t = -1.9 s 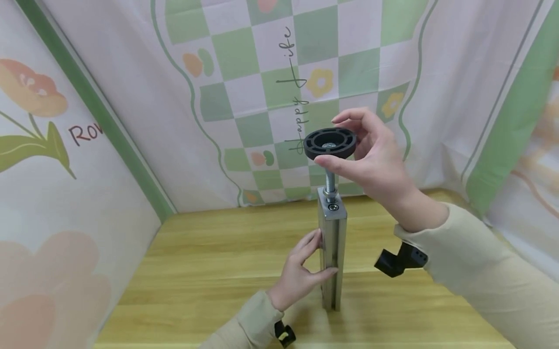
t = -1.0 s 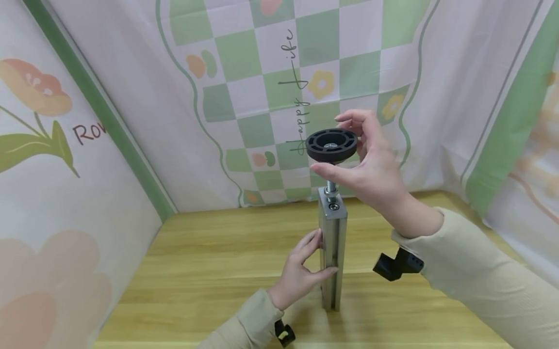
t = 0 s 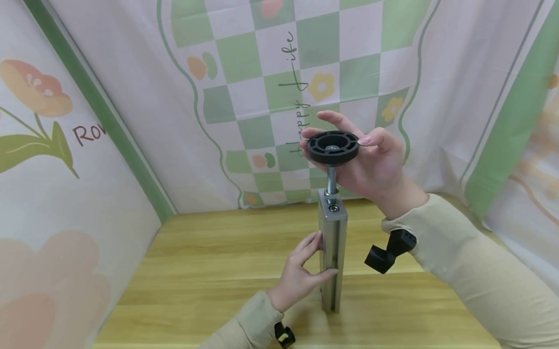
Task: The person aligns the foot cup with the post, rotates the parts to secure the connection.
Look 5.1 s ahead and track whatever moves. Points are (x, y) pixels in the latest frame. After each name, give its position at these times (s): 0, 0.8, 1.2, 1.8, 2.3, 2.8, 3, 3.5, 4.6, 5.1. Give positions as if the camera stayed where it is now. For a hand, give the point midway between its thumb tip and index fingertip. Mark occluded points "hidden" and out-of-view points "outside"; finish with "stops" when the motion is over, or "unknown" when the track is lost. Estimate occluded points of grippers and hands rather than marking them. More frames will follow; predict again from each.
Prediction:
right hand: (351, 132) (347, 133) (346, 133) (339, 133) (338, 133) (334, 133) (342, 126) (348, 119) (345, 140) (343, 143)

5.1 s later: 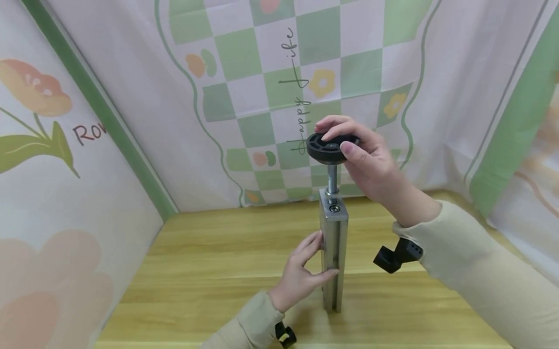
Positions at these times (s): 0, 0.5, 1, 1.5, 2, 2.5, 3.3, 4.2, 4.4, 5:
right hand: (343, 141) (333, 145) (325, 148) (341, 134) (349, 127) (351, 134) (344, 138) (337, 140) (334, 141) (331, 138)

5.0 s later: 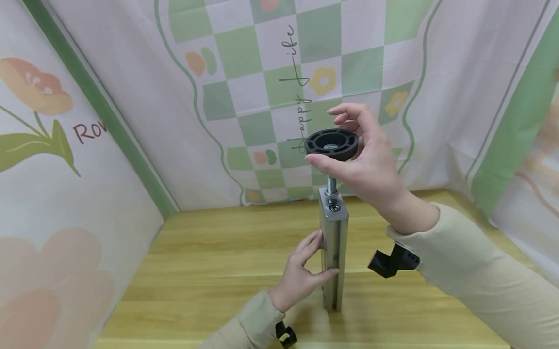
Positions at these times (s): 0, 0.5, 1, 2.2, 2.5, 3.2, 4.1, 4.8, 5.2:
right hand: (332, 136) (351, 117) (353, 126) (344, 140) (336, 147) (326, 152) (348, 130) (350, 137) (345, 137)

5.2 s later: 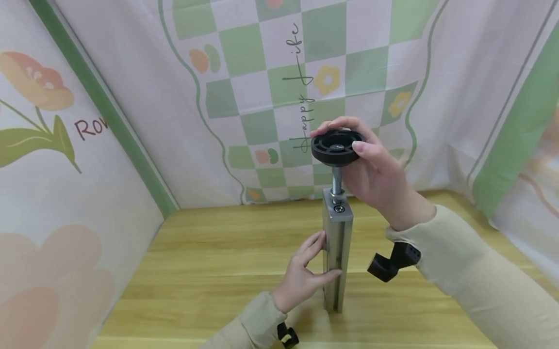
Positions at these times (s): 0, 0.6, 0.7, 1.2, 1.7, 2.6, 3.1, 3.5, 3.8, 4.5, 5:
right hand: (352, 137) (348, 142) (345, 145) (334, 150) (337, 144) (359, 137) (358, 140) (350, 145) (347, 152) (335, 152) (331, 149)

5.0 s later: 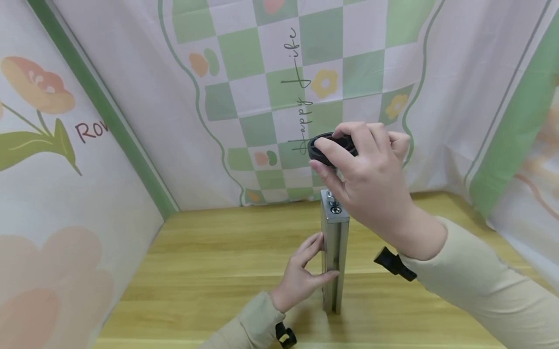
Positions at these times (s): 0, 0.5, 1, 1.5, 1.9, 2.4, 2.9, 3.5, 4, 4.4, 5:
right hand: (326, 151) (345, 134) (347, 132) (354, 136) (354, 139) (351, 137) (349, 136) (344, 139) (337, 141) (336, 142) (348, 130)

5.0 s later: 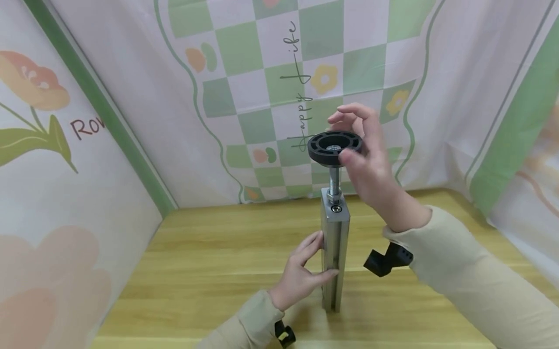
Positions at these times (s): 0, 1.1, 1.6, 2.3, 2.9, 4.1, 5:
right hand: (349, 128) (349, 134) (349, 136) (345, 138) (343, 142) (334, 141) (352, 126)

